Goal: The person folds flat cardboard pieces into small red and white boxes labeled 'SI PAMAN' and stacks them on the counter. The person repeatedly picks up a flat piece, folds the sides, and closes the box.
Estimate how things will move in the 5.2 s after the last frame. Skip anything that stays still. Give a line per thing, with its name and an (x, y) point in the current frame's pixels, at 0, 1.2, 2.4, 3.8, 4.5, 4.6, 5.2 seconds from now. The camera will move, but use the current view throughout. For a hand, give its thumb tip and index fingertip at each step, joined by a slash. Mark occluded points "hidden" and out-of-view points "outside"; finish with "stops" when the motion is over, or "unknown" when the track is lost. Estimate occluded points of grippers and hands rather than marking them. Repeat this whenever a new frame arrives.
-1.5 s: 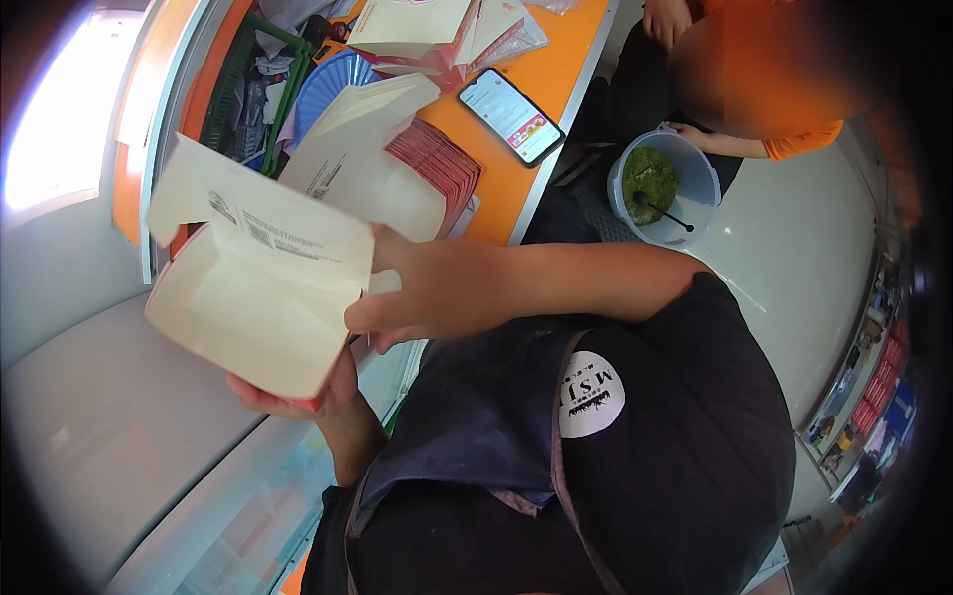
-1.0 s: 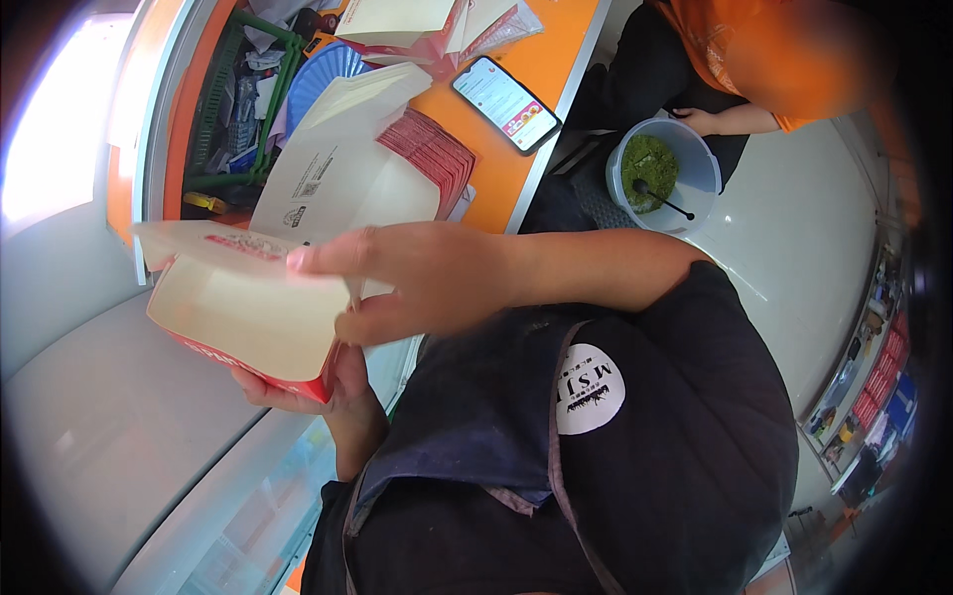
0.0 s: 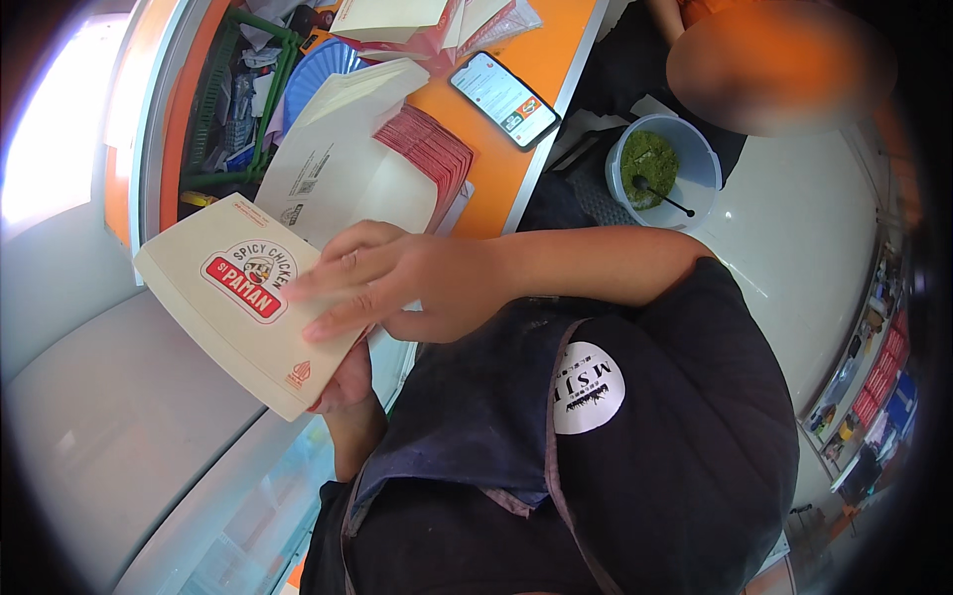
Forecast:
red and white SI PAMAN box: (250, 302) (308, 261) (343, 264) outside stops
red and white SI PAMAN box: (350, 164) (350, 164) (350, 164) (350, 164) (297, 224) (297, 224) (288, 232)
left hand: (269, 388)/(256, 301) (223, 362)/(219, 310) (270, 360)/(287, 315) (405, 288)/(401, 273) (391, 292)/(385, 282) (390, 295)/(387, 284) (395, 290)/(390, 291)
right hand: (371, 333)/(311, 352) (383, 273)/(343, 169) (409, 247)/(385, 194) (460, 11)/outside (432, 226)/(415, 222) (436, 219)/(422, 221) (409, 243)/(378, 212)

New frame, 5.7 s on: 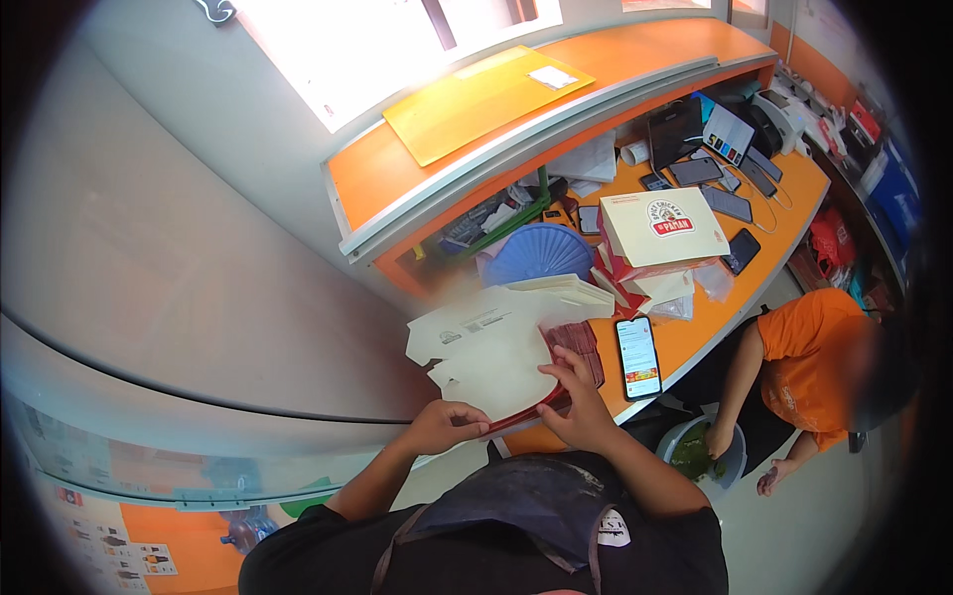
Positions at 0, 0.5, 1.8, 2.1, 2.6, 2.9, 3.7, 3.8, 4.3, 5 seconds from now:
red and white SI PAMAN box: (488, 357) (494, 345) (492, 378) (488, 428) (503, 428) (506, 428) stops
left hand: (484, 427)/(487, 425) (464, 419)/(462, 416) (437, 471)/(465, 467) (467, 499)/(488, 501) (487, 480)/(497, 479) (492, 466)/(502, 469) (499, 483)/(521, 469) (500, 482)/(520, 470) (505, 492)/(526, 475) (516, 499)/(518, 484)
right hand: (540, 411)/(541, 371) (551, 399)/(555, 343) (545, 450)/(569, 416) (493, 512)/(513, 478) (519, 488)/(526, 472) (533, 504)/(532, 487) (525, 493)/(526, 473) (524, 488)/(528, 468) (526, 491)/(528, 474) (530, 494)/(534, 484)

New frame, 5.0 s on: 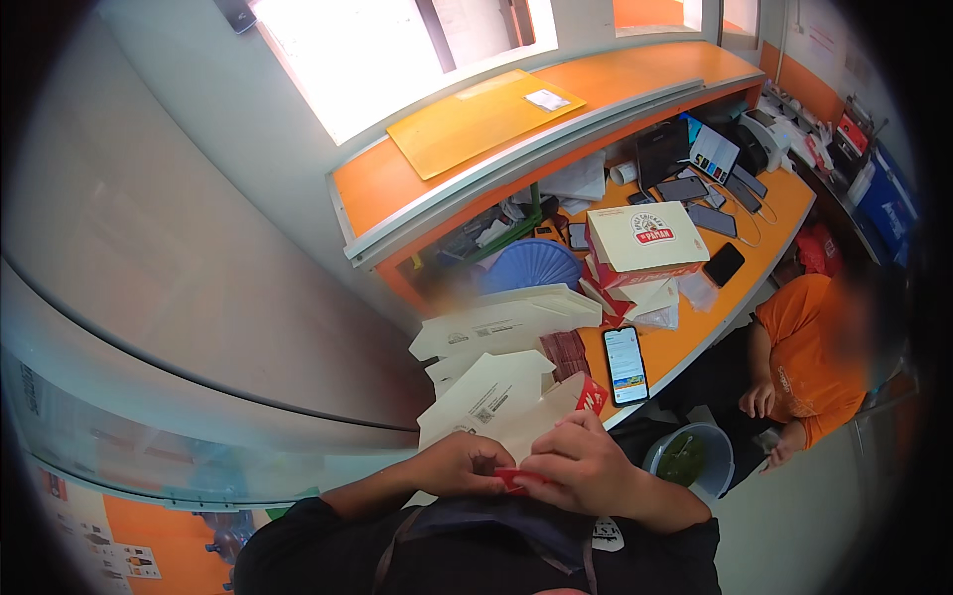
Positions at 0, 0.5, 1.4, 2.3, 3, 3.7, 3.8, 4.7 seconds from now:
red and white SI PAMAN box: (506, 412) (505, 411) (507, 393) (501, 386) (500, 387) (503, 382) (506, 383) (520, 389)
left hand: (509, 493)/(511, 479) (512, 485)/(514, 471) (525, 433)/(536, 416) (471, 432)/(476, 419) (491, 453)/(499, 424) (491, 449)/(492, 429) (473, 433)/(462, 409) (476, 384)/(489, 384)
right hand: (524, 484)/(527, 472) (526, 478)/(534, 463) (563, 435)/(565, 413) (560, 427)/(561, 398) (517, 460)/(510, 437) (516, 457)/(512, 432) (521, 450)/(520, 428) (501, 485)/(491, 443)

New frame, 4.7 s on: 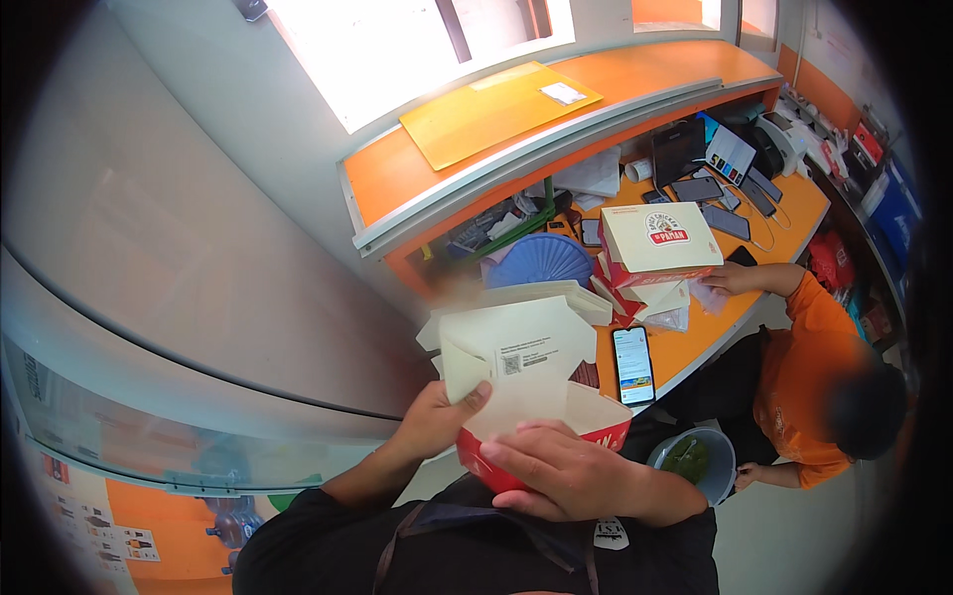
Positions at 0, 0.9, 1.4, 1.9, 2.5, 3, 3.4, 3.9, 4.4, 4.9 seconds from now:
red and white SI PAMAN box: (529, 394) (518, 429) (505, 436) (517, 356) (488, 339) (467, 348) (458, 356) (464, 362) (532, 346) (543, 396)
left hand: (484, 387)/(498, 387) (486, 403)/(494, 384) (468, 408)/(488, 356) (393, 388)/(475, 357) (402, 370)/(455, 338) (423, 361)/(468, 337) (418, 360)/(470, 338) (414, 369)/(476, 345) (397, 354)/(420, 322) (442, 403)/(438, 360)
right hand: (505, 491)/(498, 449) (576, 387)/(557, 364) (548, 416)/(560, 354) (577, 383)/(620, 333) (548, 416)/(557, 385) (511, 426)/(522, 405) (507, 434)/(505, 414) (514, 440)/(504, 405) (579, 398)/(597, 339) (612, 415)/(593, 369)

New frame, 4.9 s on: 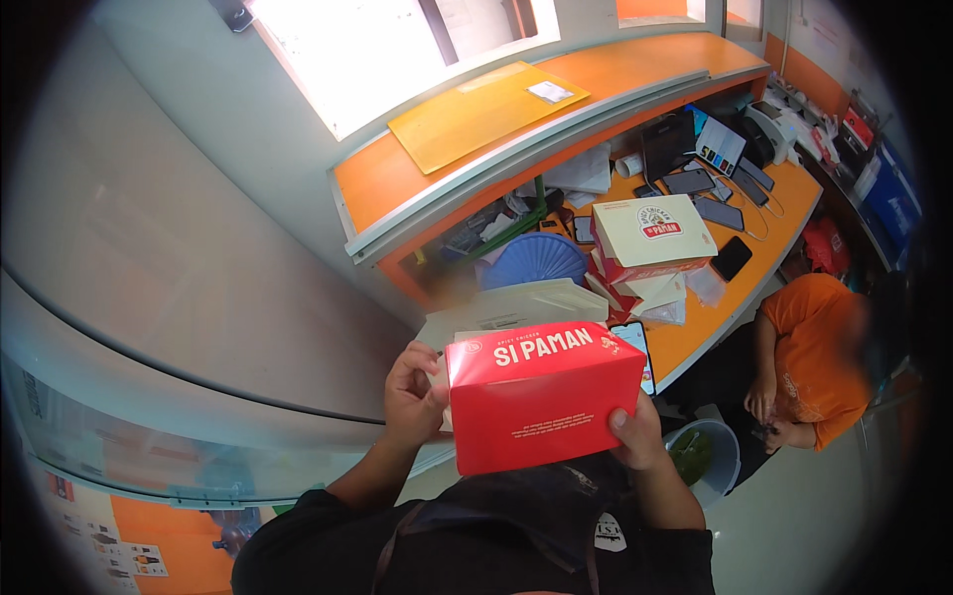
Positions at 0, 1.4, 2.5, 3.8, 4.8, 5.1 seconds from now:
red and white SI PAMAN box: (543, 394) (527, 374) (522, 369) (552, 384) (548, 390) (545, 406)
left hand: (442, 405)/(437, 362) (432, 364)/(463, 354) (441, 386)/(456, 347) (490, 411)/(496, 359) (486, 432)/(461, 353) (480, 444)/(458, 378)
right hand: (614, 411)/(594, 365) (574, 428)/(590, 357) (575, 411)/(596, 351) (611, 417)/(635, 354) (609, 434)/(629, 346) (611, 438)/(623, 379)

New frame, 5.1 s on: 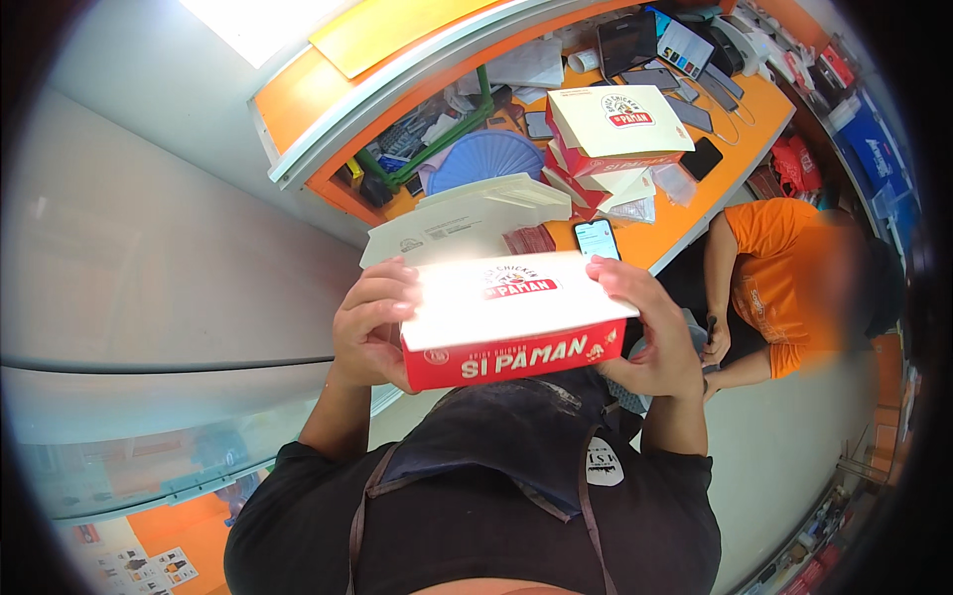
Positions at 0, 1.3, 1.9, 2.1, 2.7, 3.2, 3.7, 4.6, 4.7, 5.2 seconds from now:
red and white SI PAMAN box: (515, 318) (630, 102) stops
flat red and white SI PAMAN box blank: (462, 228) (451, 257) (499, 268) (499, 268) (474, 264) (434, 461) outside outside outside (613, 555)
left hand: (446, 368)/(408, 296) (471, 342)/(457, 339) (447, 205)/(420, 180) (430, 137)/(425, 134) (454, 305)/(448, 298) (433, 435)/(435, 404) outside outside outside/(571, 594) (545, 565)/(566, 543)
right hand: (593, 349)/(603, 280) (528, 331)/(527, 290) (672, 198)/(666, 195) (628, 208)/(629, 200) (638, 361)/(629, 355) (581, 509)/(588, 491) outside/(552, 583) outside/(633, 580) outside/(633, 577) (655, 556)/(635, 532)

